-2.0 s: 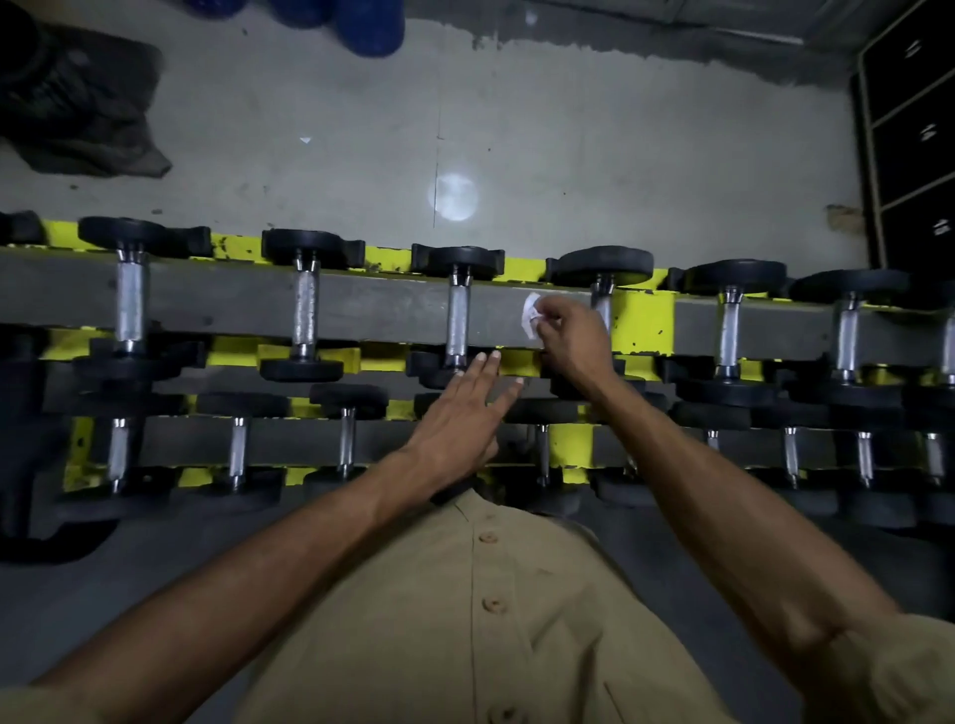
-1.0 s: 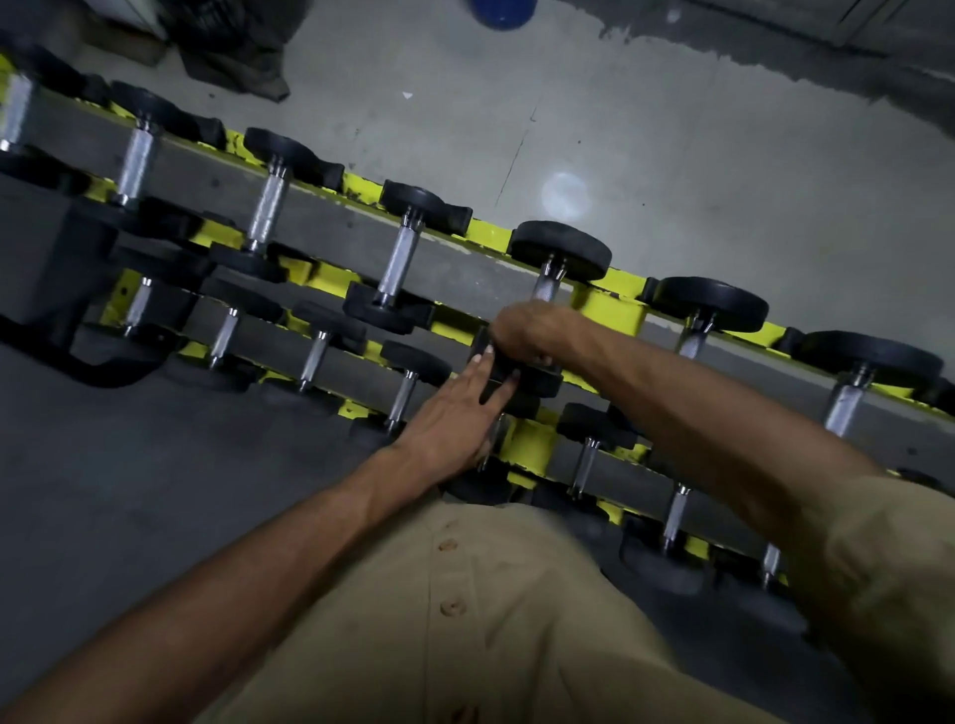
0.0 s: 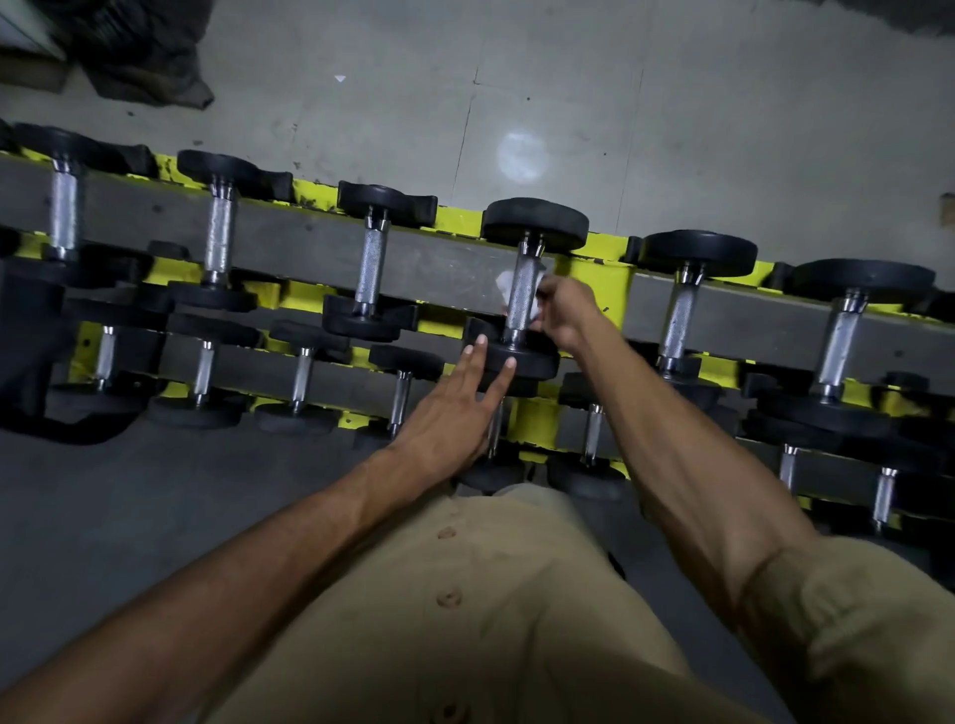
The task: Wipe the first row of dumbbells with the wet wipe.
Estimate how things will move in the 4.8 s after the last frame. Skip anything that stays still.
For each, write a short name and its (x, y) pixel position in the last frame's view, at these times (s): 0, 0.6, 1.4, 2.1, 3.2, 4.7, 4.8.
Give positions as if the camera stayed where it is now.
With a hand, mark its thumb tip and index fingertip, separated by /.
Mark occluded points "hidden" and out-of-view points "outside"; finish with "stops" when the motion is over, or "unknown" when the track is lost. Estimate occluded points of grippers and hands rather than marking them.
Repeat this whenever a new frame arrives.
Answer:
white wet wipe: (510, 287) (519, 258) hidden hidden (510, 272) hidden hidden
left hand: (471, 422)/(505, 350) (469, 415)/(505, 349) (476, 429)/(507, 351) (491, 439)/(503, 354) (476, 431)/(504, 351) (488, 439)/(503, 354) (492, 440)/(502, 354)
right hand: (538, 291)/(518, 289) (533, 269)/(529, 259) (513, 300)/(510, 294) (526, 308)/(520, 305) (534, 269)/(526, 269) (535, 285)/(501, 270) (524, 306)/(501, 298)

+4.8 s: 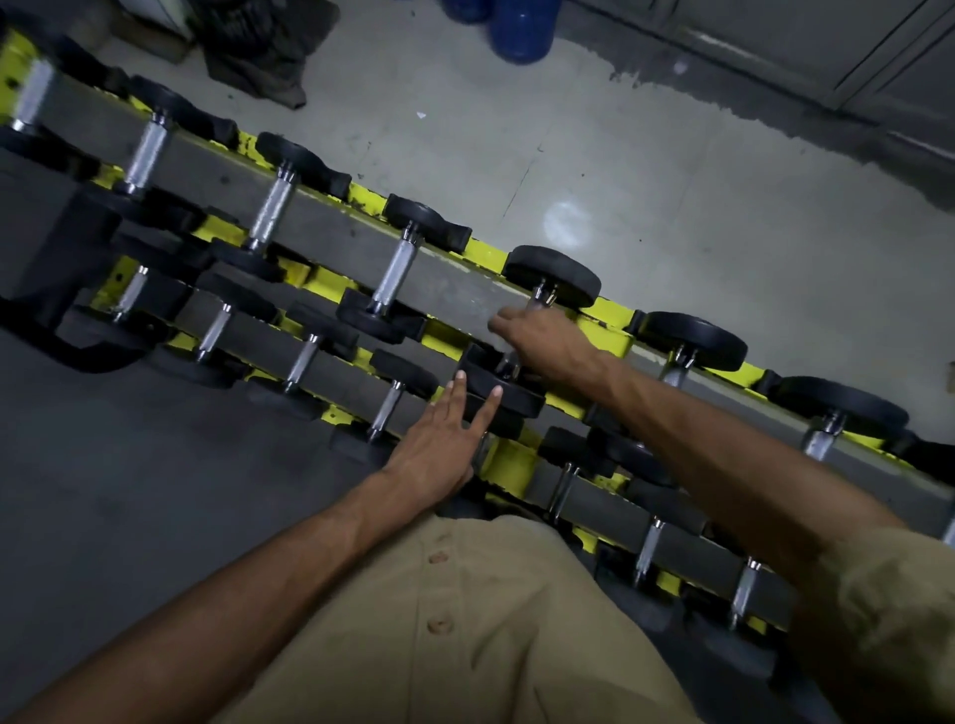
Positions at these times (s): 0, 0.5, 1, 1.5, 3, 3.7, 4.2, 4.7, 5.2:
white wet wipe: hidden hidden hidden (517, 371) hidden hidden hidden (511, 328) (549, 330)
left hand: (459, 458)/(490, 380) (463, 460)/(488, 381) (465, 453)/(489, 380) (458, 456)/(490, 379) (449, 448)/(491, 378) (453, 446)/(493, 383) (451, 436)/(492, 378) (451, 444)/(494, 379) (452, 454)/(497, 378)
right hand: (522, 343)/(503, 330) (497, 358)/(503, 354) (488, 359)/(501, 365) (535, 389)/(528, 380) (520, 322)/(521, 312) (491, 334)/(493, 333) (518, 316)/(514, 314) (519, 340)/(524, 338) (540, 336)/(542, 337)

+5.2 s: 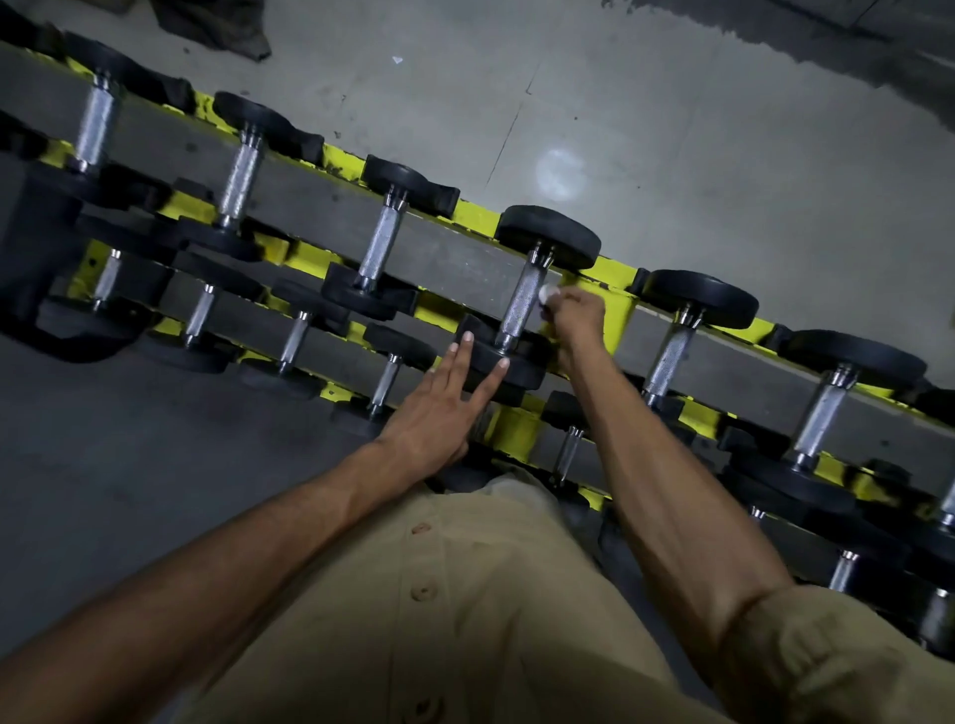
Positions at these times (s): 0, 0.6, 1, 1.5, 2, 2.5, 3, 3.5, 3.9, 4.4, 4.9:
white wet wipe: (548, 296) (523, 270) (537, 274) (530, 296) (523, 318) (515, 339) (536, 311) (532, 305) (529, 299) hidden hidden
left hand: (454, 432)/(496, 352) (463, 437)/(497, 351) (464, 438)/(494, 351) (467, 429)/(496, 351) (459, 410)/(498, 352) (461, 423)/(499, 351) (457, 424)/(498, 350) (456, 422)/(498, 349) (458, 423)/(496, 351) (453, 415)/(495, 348) (455, 415)/(498, 351)
right hand: (539, 302)/(541, 304) (544, 274)/(528, 266) (542, 284)/(545, 278) (496, 329)/(497, 327) (488, 323)/(491, 321) (513, 337)/(517, 338) (533, 319)/(519, 322) (521, 332)/(510, 331) (532, 308)/(532, 300) (540, 280)/(520, 266) (510, 309)/(503, 306)

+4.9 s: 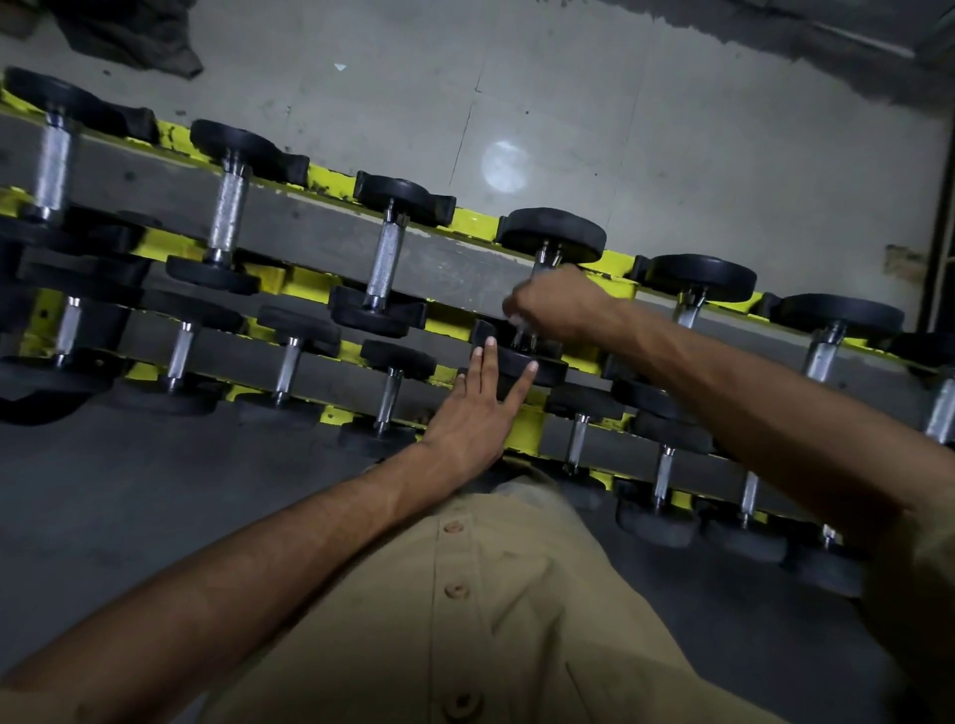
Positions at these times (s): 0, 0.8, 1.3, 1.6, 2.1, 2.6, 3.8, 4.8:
white wet wipe: hidden hidden (548, 318) (523, 265) (540, 274) hidden (651, 336) (675, 370)
left hand: (488, 422)/(525, 353) (489, 419)/(523, 353) (489, 428)/(525, 353) (488, 426)/(526, 352) (484, 421)/(526, 352) (483, 414)/(525, 354) (585, 438)/(616, 376) (679, 477)/(698, 404)
right hand: (528, 310)/(519, 308) (520, 331)/(504, 336) (544, 327)/(550, 324) (552, 262)/(539, 251) (548, 287)/(546, 280) (507, 330)/(505, 323) (658, 344)/(650, 328) (684, 379)/(688, 370)

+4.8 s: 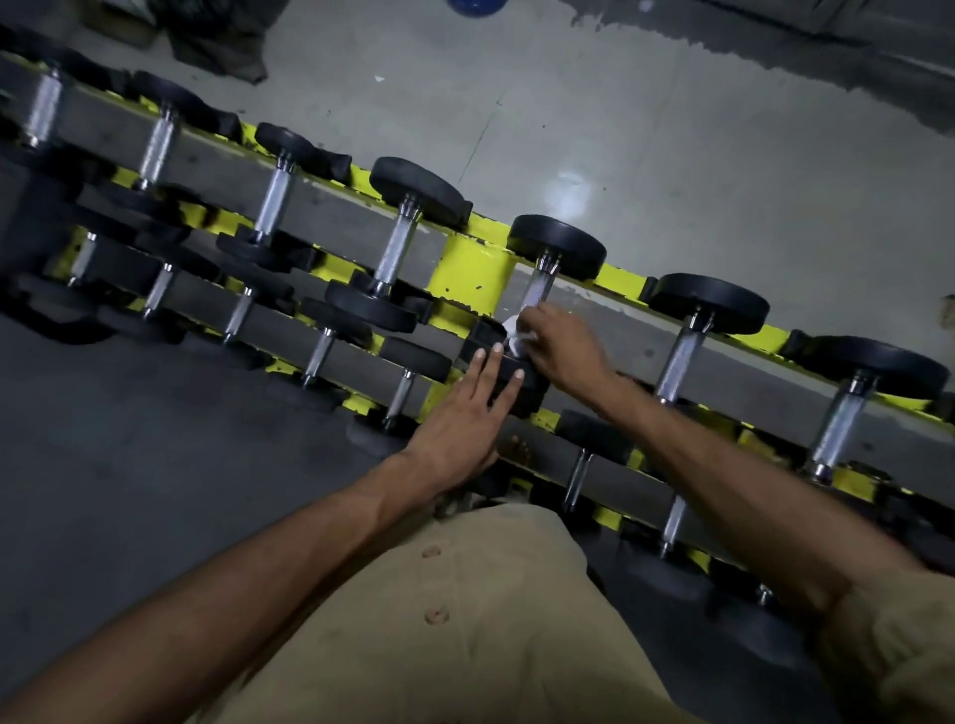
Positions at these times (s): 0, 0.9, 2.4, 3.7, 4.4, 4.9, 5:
white wet wipe: (515, 334) (529, 281) hidden (538, 325) (540, 284) hidden hidden
left hand: (492, 438)/(513, 363) (475, 424)/(512, 361) (470, 434)/(507, 366) (465, 428)/(506, 365) (457, 429)/(505, 366) (466, 437)/(506, 366) (468, 438)/(506, 367)
right hand: (524, 345)/(528, 336) (562, 282)/(545, 272) (498, 335)/(506, 336) (534, 342)/(520, 327) (549, 289)/(550, 289) (541, 330)/(517, 305) (525, 360)/(499, 337)

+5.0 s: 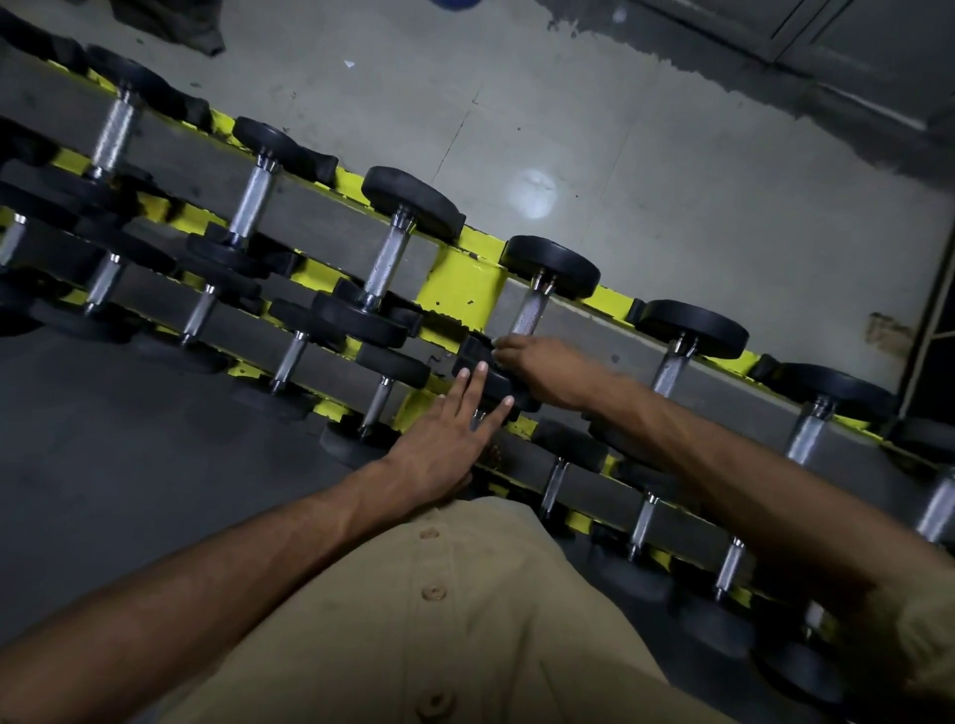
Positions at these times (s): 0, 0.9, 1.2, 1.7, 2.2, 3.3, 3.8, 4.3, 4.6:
white wet wipe: hidden hidden hidden hidden (530, 345) (520, 306) hidden hidden hidden
left hand: (463, 458)/(504, 387) (457, 451)/(505, 387) (456, 451)/(504, 389) (457, 449)/(505, 387) (455, 444)/(505, 388) (445, 436)/(507, 387) (457, 450)/(508, 389) stops
right hand: (519, 378)/(493, 354) (504, 346)/(503, 347) (490, 354)/(496, 358) (515, 364)/(491, 349) (528, 350)/(524, 353) (540, 322)/(526, 298) (511, 338)/(512, 329) (519, 327)/(519, 317) (519, 331)/(514, 326)

